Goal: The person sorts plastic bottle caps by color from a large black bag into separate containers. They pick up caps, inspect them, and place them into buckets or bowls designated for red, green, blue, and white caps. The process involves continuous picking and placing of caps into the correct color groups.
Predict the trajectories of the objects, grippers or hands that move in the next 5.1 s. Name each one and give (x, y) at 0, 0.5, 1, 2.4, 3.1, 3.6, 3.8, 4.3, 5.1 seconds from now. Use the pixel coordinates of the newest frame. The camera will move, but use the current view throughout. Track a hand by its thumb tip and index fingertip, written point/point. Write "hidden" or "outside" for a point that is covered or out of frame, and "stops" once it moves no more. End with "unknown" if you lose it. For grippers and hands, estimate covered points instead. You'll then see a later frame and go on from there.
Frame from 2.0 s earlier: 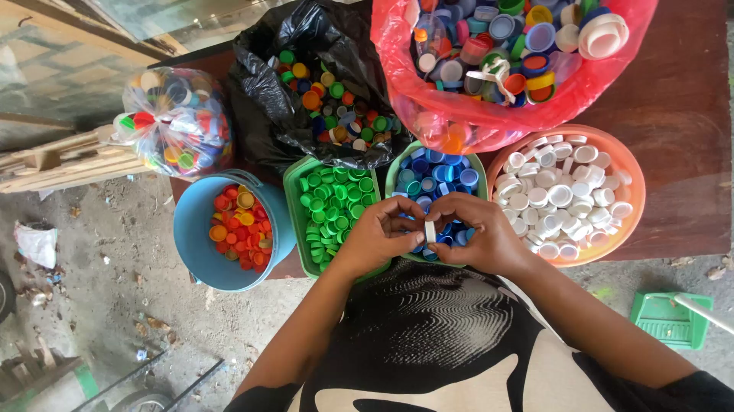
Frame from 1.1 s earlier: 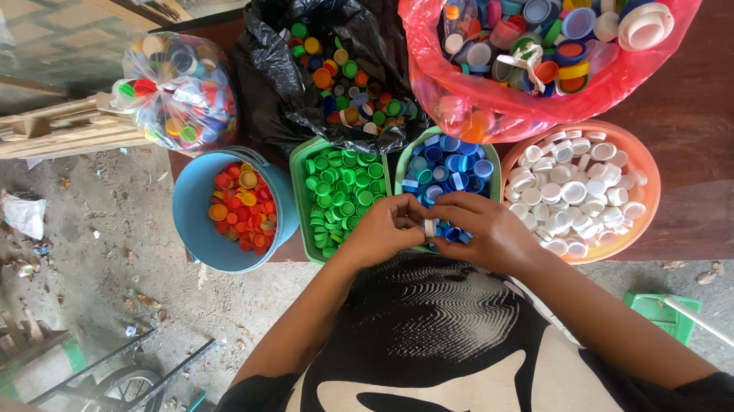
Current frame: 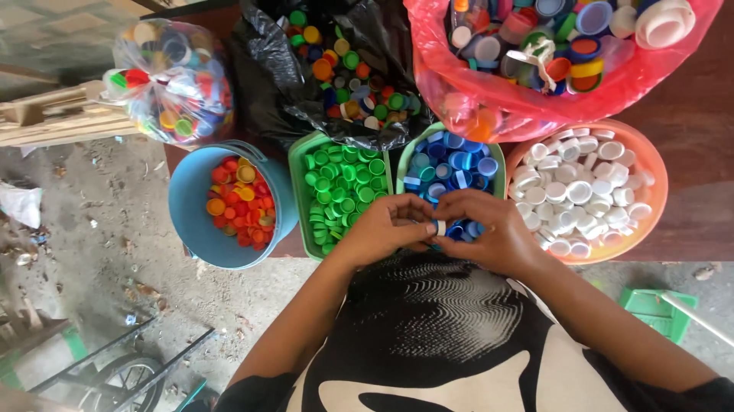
white bottle cap: (440, 228) (437, 236) (455, 212) hidden hidden hidden hidden hidden hidden
left hand: (430, 228)/(432, 215) (429, 235)/(430, 224) (393, 224)/(400, 225) (355, 234)/(359, 232) (286, 244)/(290, 240) (295, 238)/(300, 234) stops
right hand: (440, 240)/(441, 218) (438, 251)/(437, 227) (460, 228)/(448, 204) (547, 197)/(529, 172) (337, 113)/(338, 60) (347, 118)/(354, 95) (324, 92)/(307, 73) (344, 108)/(329, 96) (366, 113)/(335, 90)

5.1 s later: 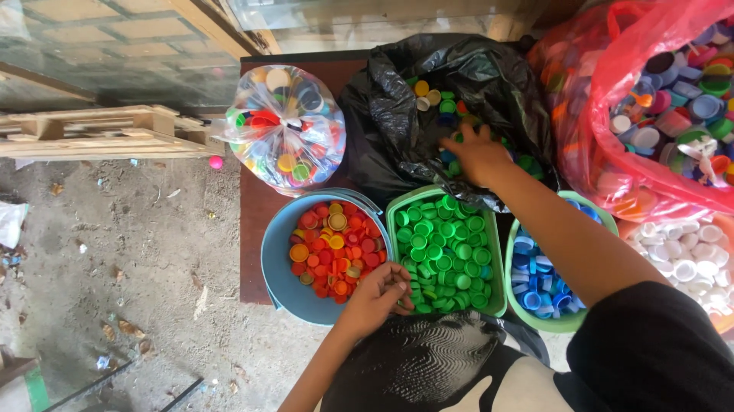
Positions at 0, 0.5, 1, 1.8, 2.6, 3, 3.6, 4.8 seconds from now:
pale blue bottle cap: hidden hidden hidden hidden (403, 288) (442, 282) (521, 268) hidden
light orange bottle cap: hidden hidden hidden (389, 244) (406, 250) (403, 257) (382, 265) (400, 290)
grey-blue bottle cap: hidden hidden hidden (378, 241) (388, 257) (387, 262) (369, 267) (389, 299)
dark orange bottle cap: hidden hidden hidden (390, 267) (392, 273) (389, 281) (370, 285) (399, 314)
green bottle cap: hidden hidden hidden hidden hidden (416, 273) (395, 278) (415, 293)
left hand: (403, 285)/(408, 281) (404, 282)/(408, 277) (405, 280)/(409, 275) (374, 223)/(405, 206) (389, 243)/(405, 238) (389, 248)/(402, 245) (369, 256)/(388, 251) (381, 288)/(394, 277)
right hand: (469, 173)/(440, 146) (464, 168)/(441, 152) (458, 174)/(444, 146) (387, 280)/(375, 260) (410, 300)/(406, 282) (450, 276)/(450, 269) (548, 281)/(536, 264) (444, 241)/(437, 230)

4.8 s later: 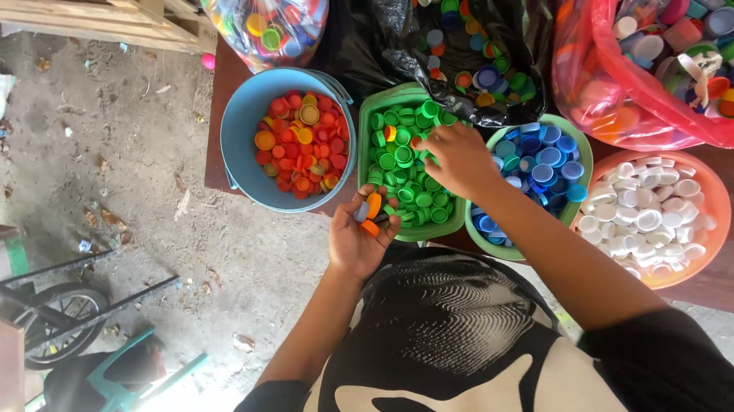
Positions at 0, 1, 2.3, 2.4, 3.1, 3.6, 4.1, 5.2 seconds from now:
light orange bottle cap: (374, 205) (357, 197) (387, 196) (386, 199) (388, 199) (391, 183) hidden (297, 162)
grey-blue bottle cap: (361, 212) (340, 201) (376, 207) (378, 210) (382, 211) (377, 203) (380, 208) (376, 197)
dark orange bottle cap: (369, 228) (338, 217) (369, 224) (371, 226) (371, 226) (365, 222) (364, 225) (363, 218)
green bottle cap: (389, 209) (358, 204) hidden hidden hidden hidden hidden (387, 195)
left hand: (355, 200)/(370, 191) (329, 189)/(344, 181) (372, 189)/(400, 185) (373, 191)/(398, 187) (380, 188)/(402, 196) (374, 183)/(395, 192) (381, 191)/(391, 196) (374, 178)/(394, 174)
right hand: (428, 167)/(423, 155) (400, 152)/(398, 137) (379, 214)/(387, 197) (376, 211)/(384, 195) (377, 210)/(378, 192) (384, 211)/(381, 189) (371, 204)/(359, 171) (391, 214)/(385, 180)

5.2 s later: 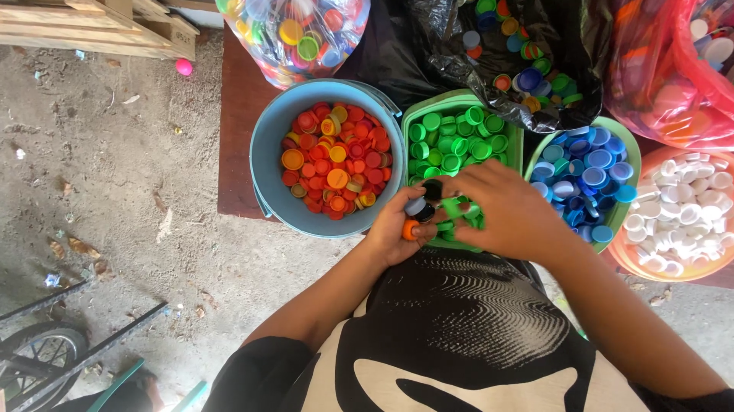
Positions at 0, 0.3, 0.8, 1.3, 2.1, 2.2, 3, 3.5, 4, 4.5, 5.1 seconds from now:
grey-blue bottle cap: (415, 206) (420, 211) (429, 202) (438, 203) (413, 171) (413, 171) (480, 169) hidden hidden hidden hidden
dark orange bottle cap: (409, 230) (413, 234) (414, 230) (415, 234) (415, 235) (415, 235) (422, 221) (441, 219) (433, 198) hidden hidden
red bottle cap: hidden hidden (424, 217) (425, 217) (426, 217) (425, 218) (420, 205) (441, 202) (374, 171) hidden hidden
black bottle cap: (425, 213) (429, 218) (434, 213) (440, 212) (450, 210) hidden hidden hidden hidden hidden hidden
left hand: (419, 188)/(438, 182) (424, 194)/(452, 188) (428, 192)/(460, 183) (428, 196)/(449, 192) (433, 193)/(457, 175) (434, 205)/(457, 183) (416, 199)/(439, 185) (436, 197)/(463, 183) (406, 198)/(422, 177) (413, 200)/(433, 183) (427, 194)/(441, 170)
right hand: (457, 227)/(449, 192) (452, 205)/(449, 176) (506, 163)/(508, 137) (441, 223)/(442, 192) (455, 228)/(456, 201) (488, 178)/(494, 141) (476, 183)/(475, 170) (463, 228)/(459, 207) (433, 216)/(429, 192) (429, 168)/(421, 151) (513, 97)/(506, 91)

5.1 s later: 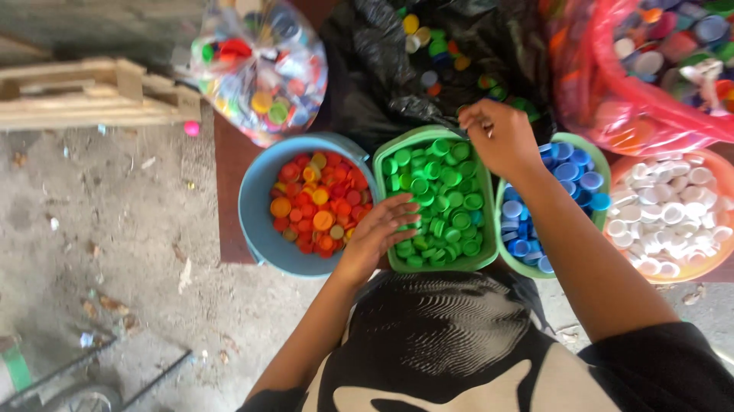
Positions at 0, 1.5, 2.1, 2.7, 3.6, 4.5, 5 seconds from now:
off-white bottle cap: hidden hidden hidden (444, 169) (395, 224) (403, 237) (407, 242)
brown bottle cap: hidden hidden hidden hidden (399, 191) (390, 188) (379, 191)
dark blue bottle cap: hidden hidden hidden (432, 138) (385, 205) (376, 203) (366, 206)
bunch of red and green caps: hidden hidden hidden hidden (396, 229) (393, 219) (383, 220)
left hand: (396, 224)/(410, 199) (406, 209)/(414, 186) (413, 204)/(420, 183) (399, 178)/(431, 162) (376, 191)/(400, 175) (374, 188)/(396, 173) (359, 189)/(381, 174)
right hand: (471, 124)/(464, 119) (481, 140)/(475, 99) (479, 137)/(459, 120) (425, 179)/(429, 171) (406, 243)/(396, 212) (462, 222)/(458, 208) (418, 252)/(407, 237)

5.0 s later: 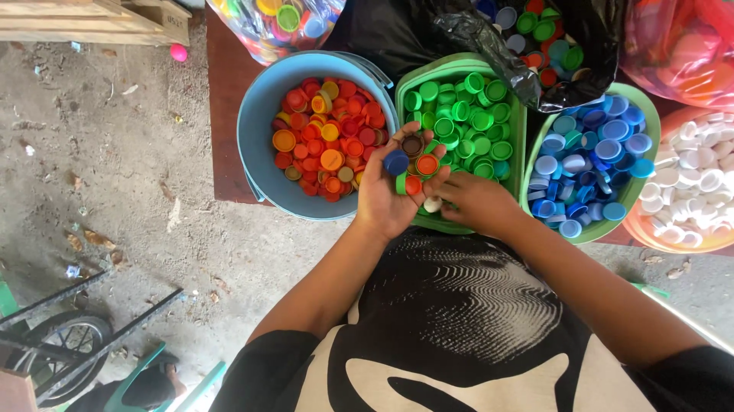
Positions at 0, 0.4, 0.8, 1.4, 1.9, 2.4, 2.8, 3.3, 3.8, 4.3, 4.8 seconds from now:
off-white bottle cap: (432, 204) (477, 202) (529, 190) (587, 123) (555, 134) hidden hidden hidden hidden hidden hidden
brown bottle cap: (412, 145) (433, 148) (485, 178) (529, 181) (517, 209) (572, 203) (581, 208) hidden hidden hidden hidden
dark blue bottle cap: (396, 162) (417, 163) (467, 181) (511, 187) (503, 220) (551, 214) (563, 218) (580, 212) (597, 205) (615, 198) (601, 183)
bunch of red and green caps: (414, 179) (429, 182) (472, 200) (520, 203) (513, 231) (561, 225) (571, 229) (579, 237) (590, 231) (578, 230) (562, 221)
left hand: (390, 143)/(414, 125) (411, 141)/(437, 131) (472, 164)/(483, 164) (522, 166)/(527, 166) (506, 198)/(510, 196) (558, 194)/(567, 184) (572, 193)/(580, 189) (589, 203)/(587, 206) (594, 195)/(592, 199) (566, 187)/(594, 197) (575, 187)/(575, 190)
right hand: (444, 215)/(432, 198) (482, 215)/(485, 199) (528, 202)/(546, 195) (625, 183)/(633, 173) (553, 134)/(554, 126) (733, 164)/(727, 150) (629, 226)/(626, 210) (628, 231)/(625, 203) (696, 205)/(672, 169) (628, 218)/(603, 194) (617, 187)/(589, 180)

